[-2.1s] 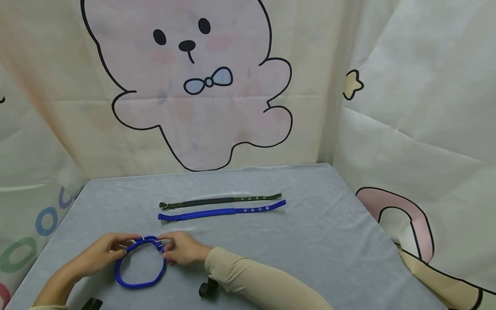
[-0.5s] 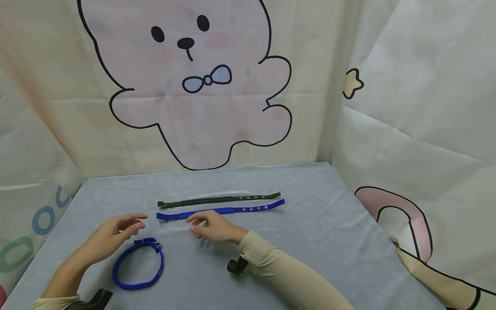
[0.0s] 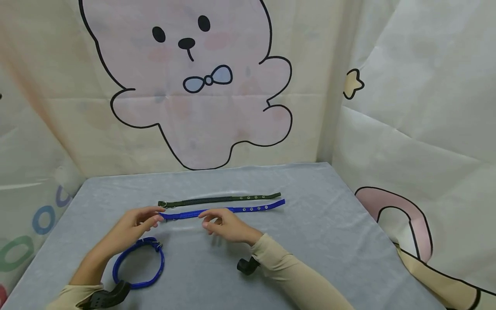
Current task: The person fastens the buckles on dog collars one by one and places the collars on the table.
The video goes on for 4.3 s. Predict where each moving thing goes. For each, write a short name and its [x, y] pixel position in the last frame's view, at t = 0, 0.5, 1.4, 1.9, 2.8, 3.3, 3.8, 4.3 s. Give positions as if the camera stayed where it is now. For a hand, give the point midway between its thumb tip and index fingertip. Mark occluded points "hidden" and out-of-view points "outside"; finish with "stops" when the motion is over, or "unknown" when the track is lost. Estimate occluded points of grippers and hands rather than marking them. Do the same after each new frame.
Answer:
blue dog collar: [230, 209] [230, 209] [230, 209] [230, 209] [230, 209] [230, 209] [216, 209] [215, 209]
left hand: [164, 213] [176, 208] [195, 202] [183, 198] [166, 200] [164, 206] [164, 212] [165, 214]
right hand: [202, 223] [213, 215] [234, 203] [253, 192] [276, 187] [279, 194] stops

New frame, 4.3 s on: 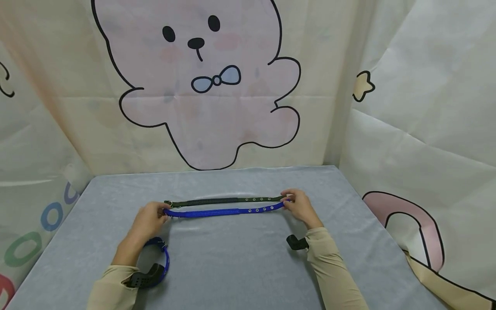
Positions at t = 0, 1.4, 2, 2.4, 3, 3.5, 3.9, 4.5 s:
blue dog collar: [226, 212] [225, 217] [226, 217] [224, 222] [222, 223] [221, 222] [221, 226] [220, 236]
left hand: [171, 214] [178, 199] [182, 193] [185, 193] [191, 194] [194, 195] [197, 196] [201, 199]
right hand: [286, 199] [276, 195] [273, 195] [268, 197] [261, 200] [256, 200] [254, 200] [248, 204]

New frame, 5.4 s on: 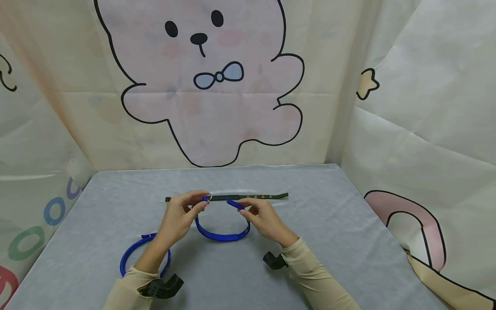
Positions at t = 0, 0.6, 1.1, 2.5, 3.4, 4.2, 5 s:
blue dog collar: [222, 238] [223, 238] [221, 238] [216, 245] [214, 252] [214, 247] [214, 246]
left hand: [210, 199] [218, 204] [220, 206] [230, 223] [227, 218] [226, 212] [226, 209]
right hand: [239, 209] [234, 213] [232, 214] [225, 218] [235, 206] [232, 212] [231, 214]

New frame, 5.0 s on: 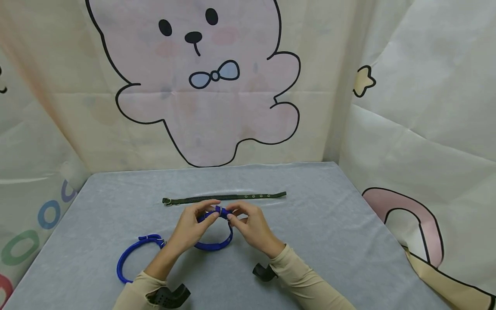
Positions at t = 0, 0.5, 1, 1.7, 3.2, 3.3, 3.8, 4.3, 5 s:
left hand: [223, 209] [226, 216] [226, 214] [230, 220] stops
right hand: [228, 214] [224, 214] [225, 216] [226, 217] [239, 200] [240, 200] [245, 197] [239, 200] [232, 206]

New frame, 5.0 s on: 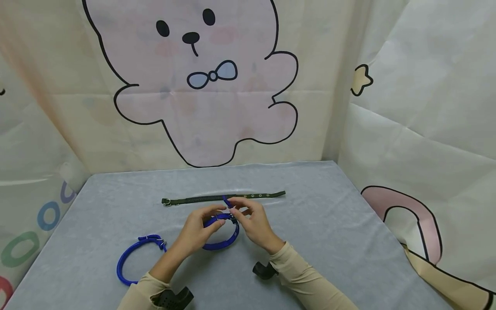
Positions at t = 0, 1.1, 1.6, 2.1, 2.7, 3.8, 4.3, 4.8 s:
blue dog collar: [218, 245] [214, 245] [212, 249] [211, 250] [213, 247] [206, 260] [191, 270] [188, 278]
left hand: [229, 215] [223, 216] [222, 215] [223, 216] [222, 215] [207, 218] [196, 229] [192, 238]
right hand: [231, 206] [230, 208] [232, 210] [230, 213] [225, 216] [221, 218] [213, 234] [209, 243]

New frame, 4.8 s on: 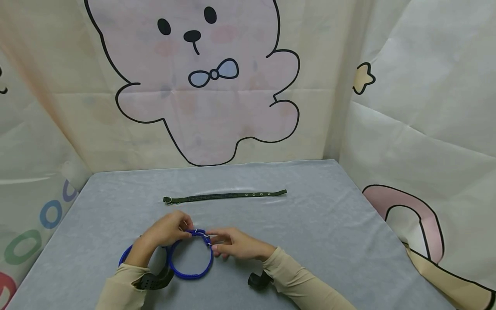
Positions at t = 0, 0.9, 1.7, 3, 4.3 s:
dark green dog collar: [225, 195] [225, 195] [225, 195] [225, 195] [226, 209]
left hand: [194, 236] [194, 217] [175, 195] [171, 199] [180, 201]
right hand: [211, 242] [221, 227] [244, 204] [288, 186] [282, 178]

